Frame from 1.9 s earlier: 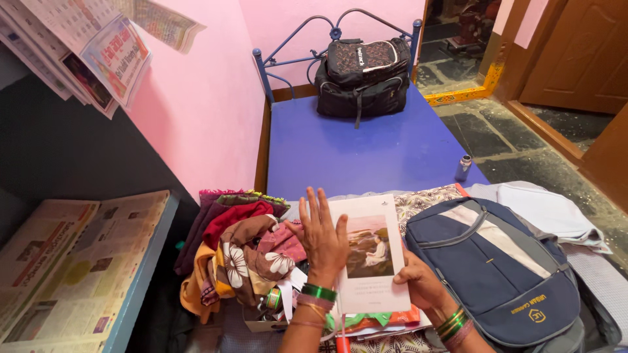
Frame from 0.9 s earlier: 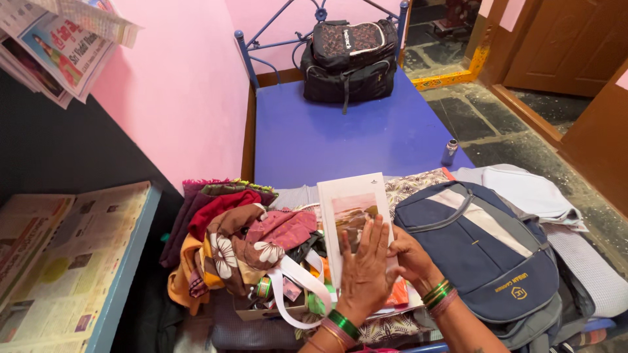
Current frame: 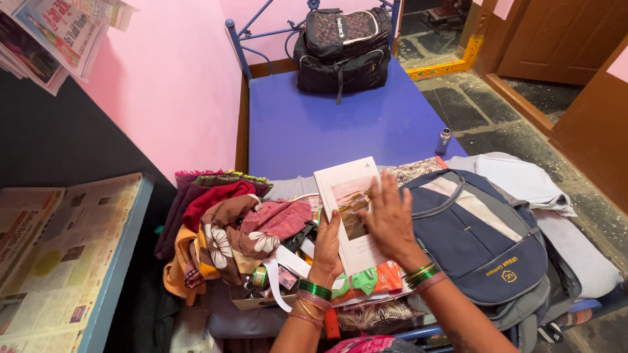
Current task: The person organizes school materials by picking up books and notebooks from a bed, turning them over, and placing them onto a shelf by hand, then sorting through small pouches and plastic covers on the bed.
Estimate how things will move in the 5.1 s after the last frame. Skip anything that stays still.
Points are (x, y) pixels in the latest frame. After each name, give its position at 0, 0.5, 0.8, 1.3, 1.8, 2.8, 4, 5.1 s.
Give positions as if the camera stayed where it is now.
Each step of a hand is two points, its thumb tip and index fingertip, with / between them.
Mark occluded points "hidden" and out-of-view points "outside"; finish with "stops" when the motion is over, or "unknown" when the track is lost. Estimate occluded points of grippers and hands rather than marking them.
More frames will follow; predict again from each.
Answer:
white book with a picture on the cover: (355, 216) (344, 201) (343, 199) (348, 199) (355, 195) (345, 210) (306, 226) outside
left hand: (336, 210)/(337, 195) (323, 201)/(327, 186) (323, 199)/(326, 183) (326, 197)/(332, 184) (394, 242)/(367, 205) (387, 236)/(363, 200) (294, 263)/(279, 247) outside
right hand: (361, 209)/(378, 177) (351, 245)/(352, 207) (354, 235)/(364, 199) (377, 212)/(376, 194) (394, 201)/(376, 198) (391, 213)/(367, 213) (344, 225)/(329, 217) outside

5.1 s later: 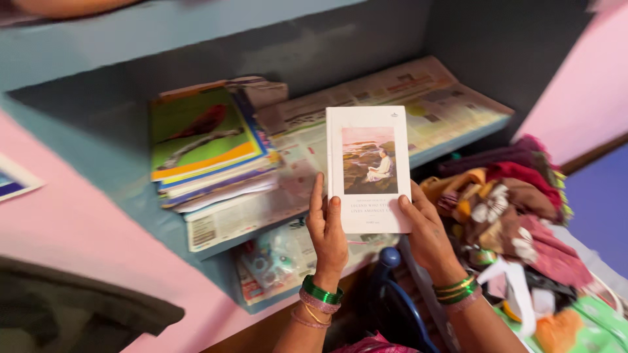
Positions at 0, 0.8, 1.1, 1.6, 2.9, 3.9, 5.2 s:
white book with a picture on the cover: (368, 170) (195, 131) (181, 133) (180, 131) hidden hidden hidden
small orange plastic cover: (559, 331) (559, 331) (559, 331) (559, 331) (559, 331) outside outside
left hand: (336, 199)/(322, 174) (203, 154)/(164, 134) (206, 159)/(177, 138) (202, 156)/(188, 141) outside outside outside
right hand: (402, 197)/(392, 176) (229, 136)/(231, 135) (210, 132)/(211, 128) (210, 155)/(212, 134) outside outside outside

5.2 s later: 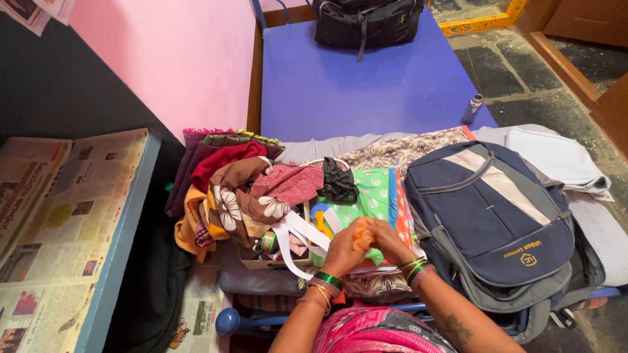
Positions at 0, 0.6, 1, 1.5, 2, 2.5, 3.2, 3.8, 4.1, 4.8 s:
small orange plastic cover: (362, 236) (329, 230) (323, 223) (346, 201) (323, 207) (325, 206) (344, 202) (323, 195) (333, 193) (378, 187)
black plastic cover: (339, 180) (333, 177) (333, 204) (371, 210) (352, 198) (353, 209) (366, 217) (345, 220) (338, 213) (323, 198)
left hand: (371, 255)/(358, 214) (329, 244)/(326, 233) (321, 237)/(303, 211) (353, 211)/(354, 205) (322, 203)/(328, 205) (320, 200)/(325, 199) (344, 204)/(347, 198) (323, 195)/(329, 194) (334, 194)/(337, 187) (343, 209)/(332, 196)
right hand: (366, 223)/(357, 224) (339, 201)/(340, 192) (345, 204)/(348, 199) (370, 202)/(366, 181) (376, 203)/(370, 196) (364, 216)/(369, 188) (366, 196)/(365, 196) (386, 202)/(376, 197) (351, 221)/(349, 184) (383, 202)/(380, 190)

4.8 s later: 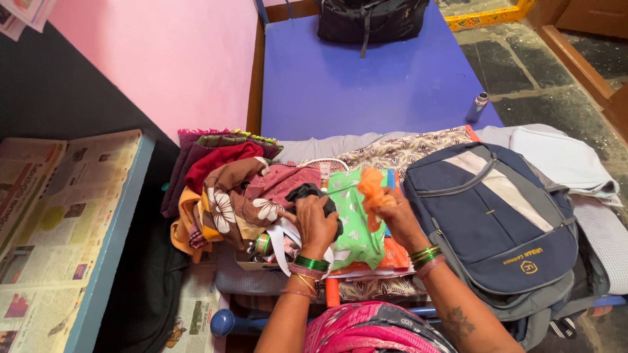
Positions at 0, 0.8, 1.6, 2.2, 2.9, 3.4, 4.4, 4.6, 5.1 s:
black plastic cover: (316, 204) (345, 213) (342, 226) (346, 225) (341, 228) (344, 219) (340, 237) (349, 234) (348, 224)
left hand: (337, 215)/(326, 202) (367, 236)/(368, 217) (330, 229)/(322, 218) (332, 229)/(328, 225) (333, 224)/(335, 215) (331, 227)/(321, 229) (338, 231)/(319, 214) (353, 240)/(341, 215) (346, 216)/(344, 215)
right hand: (378, 208)/(375, 196) (357, 223)/(352, 213) (362, 225)/(359, 217) (356, 235)/(353, 200) (349, 233)/(344, 226) (368, 213)/(365, 212) (354, 239)/(345, 231) (359, 230)/(353, 225) (347, 231)/(347, 201)

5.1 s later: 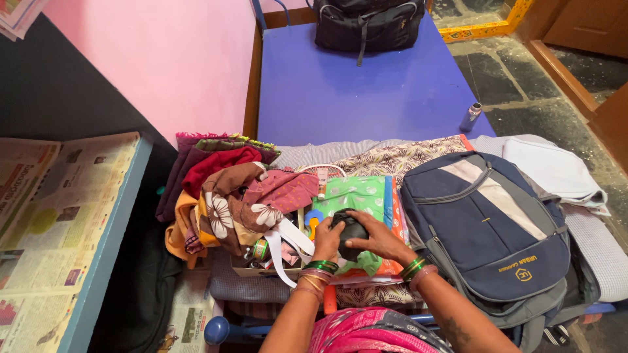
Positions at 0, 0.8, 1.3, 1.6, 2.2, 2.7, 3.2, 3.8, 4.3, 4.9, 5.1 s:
black plastic cover: (350, 233) (355, 233) (319, 248) (249, 296) outside outside outside outside hidden hidden hidden
green patterned plastic bag: (355, 205) (355, 205) (355, 205) (355, 205) (355, 205) (355, 205) (355, 205) (355, 205) (355, 205) (351, 227) (354, 223)
left hand: (346, 225)/(344, 223) (343, 232)/(342, 229) (326, 248)/(317, 240) (264, 279)/(252, 273) outside outside outside outside/(4, 336) (312, 268)/(279, 247) (367, 302)/(345, 265) (370, 299)/(347, 257)
right hand: (349, 240)/(349, 210) (360, 229)/(365, 205) (333, 255)/(325, 228) (273, 288)/(258, 259) outside outside outside (21, 350)/outside (321, 266)/(320, 240) (362, 247)/(376, 230) (373, 246)/(379, 223)

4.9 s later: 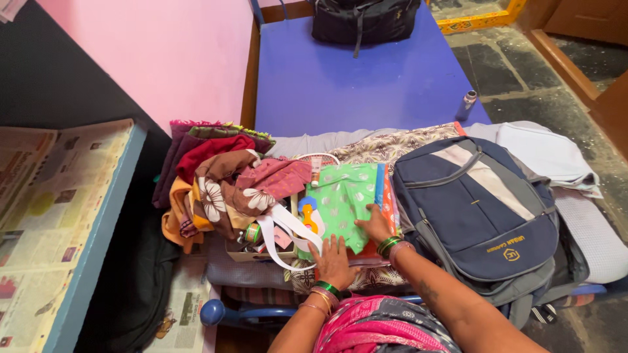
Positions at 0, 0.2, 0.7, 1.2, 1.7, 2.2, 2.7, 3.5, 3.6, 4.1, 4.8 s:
green patterned plastic bag: (344, 204) (347, 200) (369, 205) (384, 183) (343, 211) (336, 216) (340, 194) (359, 187) (350, 190) (329, 202) (373, 158)
left hand: (358, 270)/(337, 236) (360, 265)/(338, 227) (363, 266)/(352, 226) (373, 225)/(372, 209) (325, 221)/(326, 215) (314, 220)/(314, 212) (337, 189)/(338, 180) (332, 181)/(335, 176) (340, 184)/(341, 177) (322, 192)/(322, 180) (325, 152)/(357, 145)
right hand: (355, 221)/(368, 205) (365, 219)/(371, 197) (386, 219)/(386, 188) (387, 193)/(388, 166) (343, 217)/(340, 191) (365, 223)/(373, 210) (354, 200)/(358, 169) (395, 183)/(402, 148) (373, 197)/(373, 158) (324, 243)/(322, 206) (367, 213)/(369, 202)

